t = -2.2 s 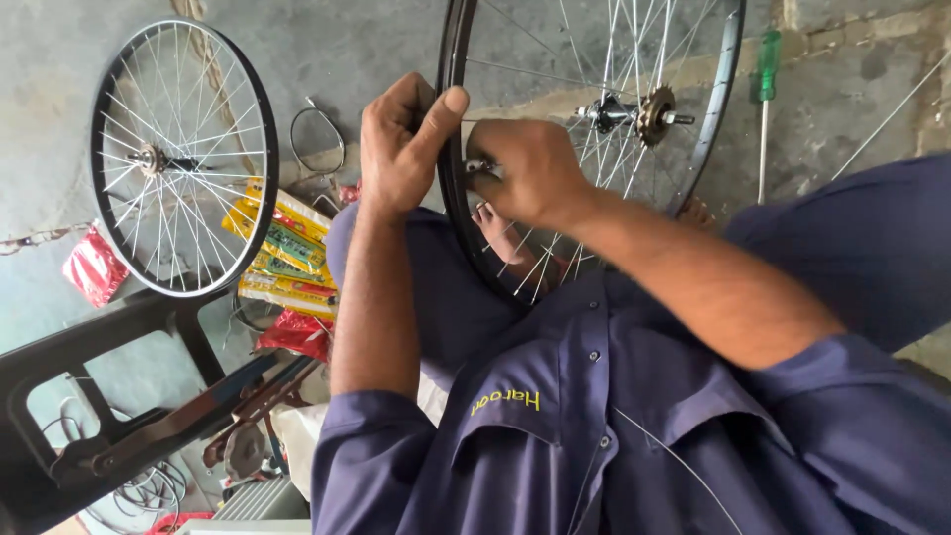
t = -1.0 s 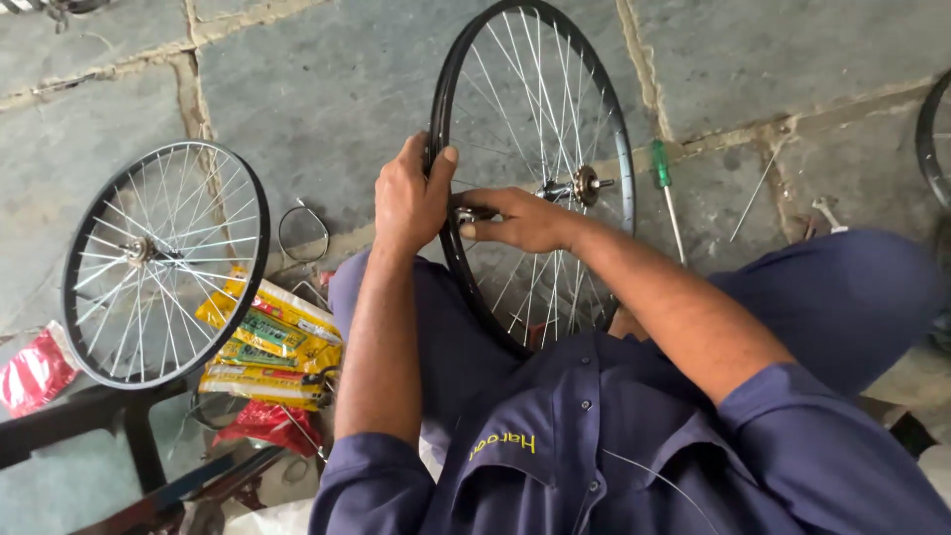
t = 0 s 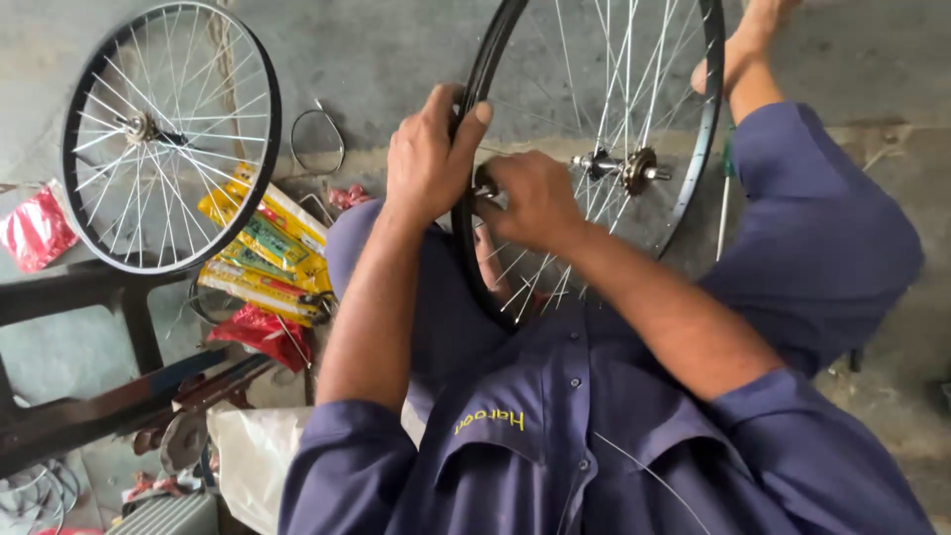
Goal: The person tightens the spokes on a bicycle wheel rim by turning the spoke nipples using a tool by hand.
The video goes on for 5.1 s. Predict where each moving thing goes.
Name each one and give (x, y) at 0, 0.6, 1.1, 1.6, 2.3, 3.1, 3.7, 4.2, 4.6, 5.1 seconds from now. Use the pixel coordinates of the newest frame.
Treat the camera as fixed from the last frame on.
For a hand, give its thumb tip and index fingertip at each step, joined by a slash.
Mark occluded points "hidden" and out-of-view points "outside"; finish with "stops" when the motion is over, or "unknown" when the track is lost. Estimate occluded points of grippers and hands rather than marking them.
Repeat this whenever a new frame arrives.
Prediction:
round metal spoke wrench: (484, 189) (473, 180) (476, 180) (475, 186) (473, 186) (481, 193) (500, 167) (497, 109) (497, 119) (497, 118)
left hand: (483, 96)/(455, 82) (476, 96)/(452, 94) (469, 98)/(446, 98) (467, 95)/(449, 103) (466, 94)/(448, 101) (460, 96)/(453, 108) (459, 89)/(458, 107) (466, 93)/(449, 126) stops
right hand: (466, 195)/(476, 174) (475, 202)/(462, 174) (474, 190)/(481, 168) (473, 208)/(473, 180) (470, 205)/(459, 176) (478, 218)/(474, 185) (502, 180)/(501, 158) (501, 109)/(494, 106) (476, 144)/(474, 113) (487, 116)/(505, 97)

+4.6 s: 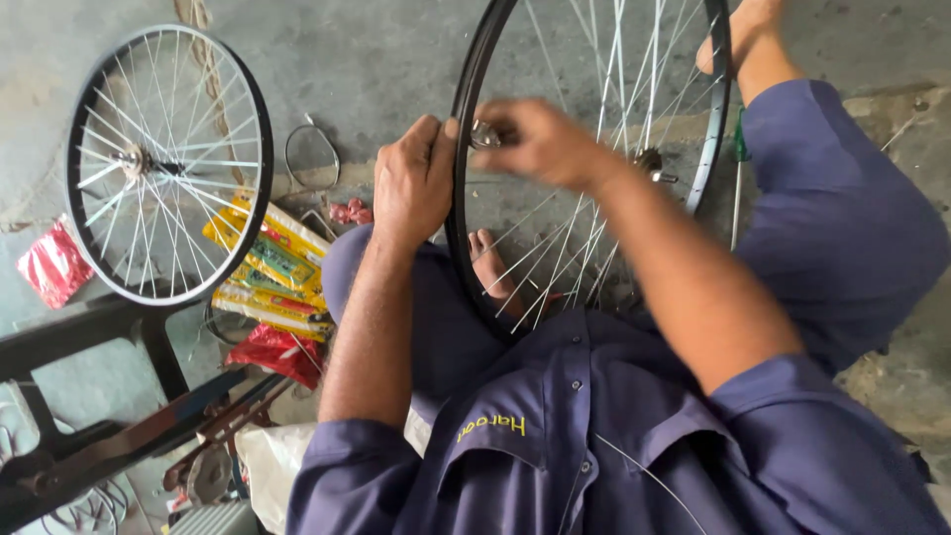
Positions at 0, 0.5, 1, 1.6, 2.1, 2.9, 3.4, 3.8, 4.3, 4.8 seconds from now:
black bicycle wheel with brass sprocket: (593, 162) (589, 157) (594, 153) (600, 155) (568, 166) (561, 157) (567, 167) (566, 172) (568, 158) (567, 167)
round metal spoke wrench: (484, 135) (485, 133) (484, 124) (496, 111) (462, 212) (462, 215) (465, 217) (460, 229) (457, 210) (471, 215)
left hand: (451, 121)/(437, 150) (451, 116)/(439, 145) (452, 114)/(437, 144) (482, 231)/(434, 168) (438, 114)/(422, 81) (437, 118)/(419, 88) (445, 116)/(427, 91) (445, 119)/(428, 97) (444, 107)/(424, 117) (449, 117)/(431, 95)
right hand: (464, 162)/(462, 130) (474, 133)/(492, 111) (467, 145)/(476, 107) (498, 86)/(498, 87) (464, 219)/(459, 200) (461, 233)/(455, 204) (467, 249)/(445, 206) (459, 235)/(464, 218) (456, 223)/(459, 200) (474, 247)/(457, 206)

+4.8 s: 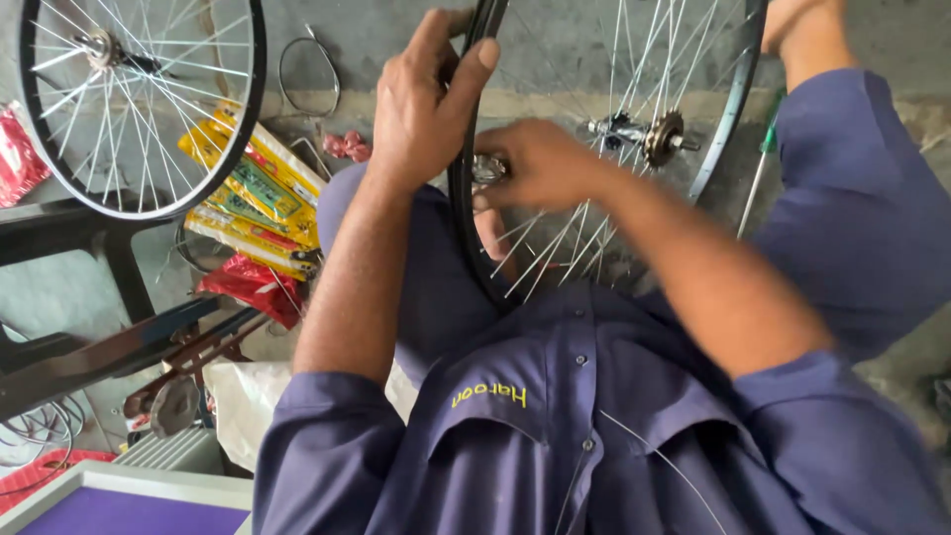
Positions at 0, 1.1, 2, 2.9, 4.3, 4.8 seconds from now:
black bicycle wheel with brass sprocket: (609, 125) (599, 108) (599, 117) (599, 119) (617, 99) (612, 85)
round metal spoke wrench: (487, 169) (506, 169) (512, 170) (484, 179) (528, 138) (492, 167)
left hand: (491, 49)/(471, 21) (482, 70)/(453, 12) (488, 49)/(463, 7) (494, 52)/outside (534, 8)/outside (490, 39)/outside
right hand: (488, 205)/(473, 158) (511, 186)/(510, 162) (507, 184)/(509, 165) (489, 205)/(484, 164) (516, 159)/(513, 127) (501, 193)/(480, 156)

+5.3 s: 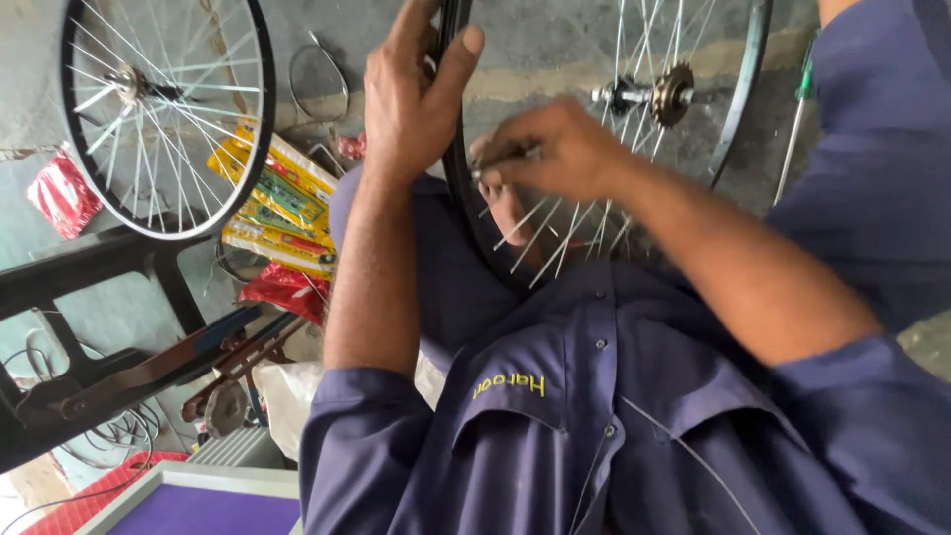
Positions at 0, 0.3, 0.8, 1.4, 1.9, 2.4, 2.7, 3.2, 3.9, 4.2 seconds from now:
black bicycle wheel with brass sprocket: (612, 92) (614, 93) (608, 92) (611, 93) (608, 94) (595, 99) (590, 104) (591, 94) (599, 94) (602, 92)
round metal spoke wrench: (483, 171) (482, 168) (472, 176) (484, 170) (480, 169) (485, 182) (473, 197) (475, 192) (474, 200) (476, 190)
left hand: (471, 29)/(441, 9) (466, 45)/(453, 32) (469, 30)/outside (473, 34)/outside (465, 113)/(417, 53) (450, 9)/(432, 36) (452, 27)/(435, 52) (442, 12)/outside outside/(433, 11) (447, 18)/(440, 27)
right hand: (490, 176)/(483, 162) (487, 197)/(477, 155) (478, 178)/(459, 136) (475, 192)/(477, 154) (485, 174)/(481, 153) (497, 198)/(491, 179) (479, 204)/(475, 188) (480, 214)/(479, 176) (471, 189)/(469, 179) (487, 207)/(492, 193)

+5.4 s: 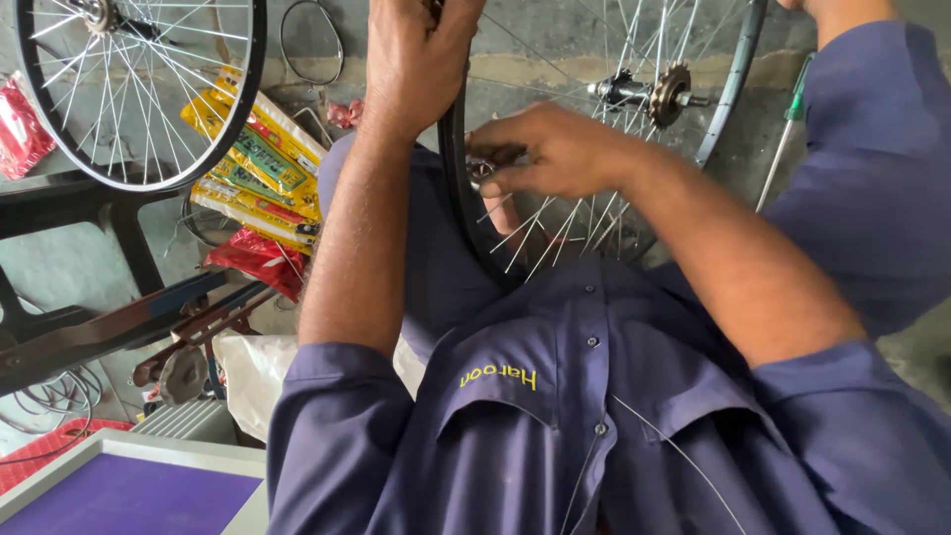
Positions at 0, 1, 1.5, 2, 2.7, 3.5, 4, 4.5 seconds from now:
black bicycle wheel with brass sprocket: (609, 89) (605, 76) (600, 73) (602, 67) (610, 66) (597, 72) (610, 78) (614, 74)
left hand: outside outside outside outside outside outside (453, 21)/outside outside
right hand: (490, 195)/(468, 154) (479, 167)/(473, 159) (486, 196)/(469, 174) (479, 192)/(490, 154) (492, 203)/(479, 163) (478, 198)/(465, 159) (477, 183)/(474, 171) (493, 195)/(486, 167)

